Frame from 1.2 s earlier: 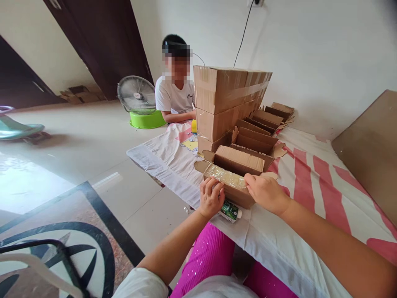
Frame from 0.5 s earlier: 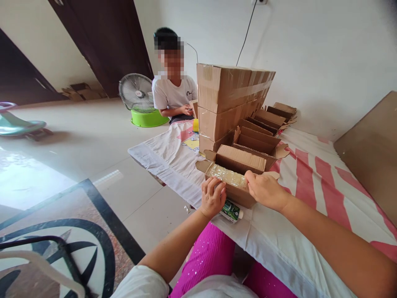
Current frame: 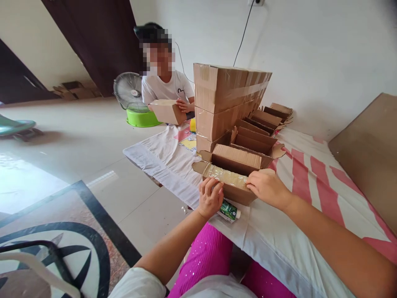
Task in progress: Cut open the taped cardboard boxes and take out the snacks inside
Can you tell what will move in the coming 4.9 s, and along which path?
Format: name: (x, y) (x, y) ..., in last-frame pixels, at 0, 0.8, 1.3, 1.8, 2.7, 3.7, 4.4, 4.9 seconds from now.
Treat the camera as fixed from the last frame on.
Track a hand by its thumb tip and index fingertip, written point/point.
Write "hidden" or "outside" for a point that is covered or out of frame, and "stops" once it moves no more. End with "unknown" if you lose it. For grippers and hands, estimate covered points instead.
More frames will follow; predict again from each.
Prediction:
small green packet with white cap: (229, 211) (229, 211) (229, 211) (229, 211) (229, 211) (225, 208) (228, 199) (228, 199)
left hand: (219, 189)/(223, 184) (221, 187)/(226, 181) (221, 188)/(227, 179) (224, 192)/(227, 183) (247, 233)/(250, 239) (216, 216)/(216, 200) (220, 202)/(217, 187) (220, 202)/(217, 186)
right hand: (249, 182)/(249, 186) (253, 172)/(253, 174) (257, 169)/(257, 171) (265, 199)/(259, 203) (247, 229)/(249, 231) (274, 220)/(268, 215) (270, 223)/(264, 222) (269, 223)/(263, 222)

